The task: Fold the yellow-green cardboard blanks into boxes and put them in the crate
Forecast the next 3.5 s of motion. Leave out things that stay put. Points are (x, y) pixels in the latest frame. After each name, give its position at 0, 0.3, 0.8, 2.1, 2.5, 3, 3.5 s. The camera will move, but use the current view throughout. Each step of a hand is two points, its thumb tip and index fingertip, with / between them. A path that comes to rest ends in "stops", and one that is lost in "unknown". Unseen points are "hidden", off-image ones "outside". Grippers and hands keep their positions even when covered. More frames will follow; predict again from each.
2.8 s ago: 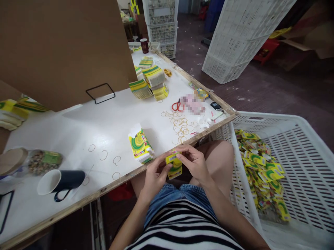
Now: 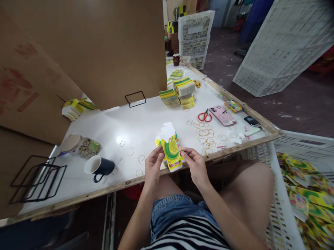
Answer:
yellow-green cardboard box blank: (172, 150) (174, 158) (179, 163) (196, 170) (197, 167) (199, 169) (202, 170)
left hand: (163, 153)/(165, 147) (168, 157)/(180, 154) (174, 157)/(178, 154) (192, 170)/(185, 151) (193, 168)/(189, 154) (197, 170)/(192, 152) (197, 171)/(194, 155)
right hand: (181, 152)/(181, 150) (181, 159)/(180, 157) (181, 150)/(179, 145) (199, 157)/(196, 152) (199, 162)/(197, 154) (201, 163)/(198, 156) (204, 158)/(201, 158)

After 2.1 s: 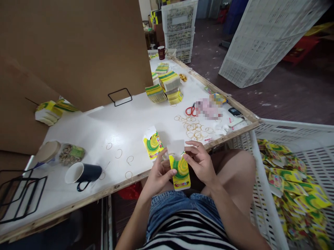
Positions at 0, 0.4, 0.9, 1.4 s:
left hand: (178, 170)/(171, 150) (180, 167)/(176, 152) (183, 168)/(178, 150) (183, 169)/(180, 154)
right hand: (184, 155)/(182, 150) (185, 160)/(183, 152) (187, 160)/(184, 153) (190, 155)/(187, 156)

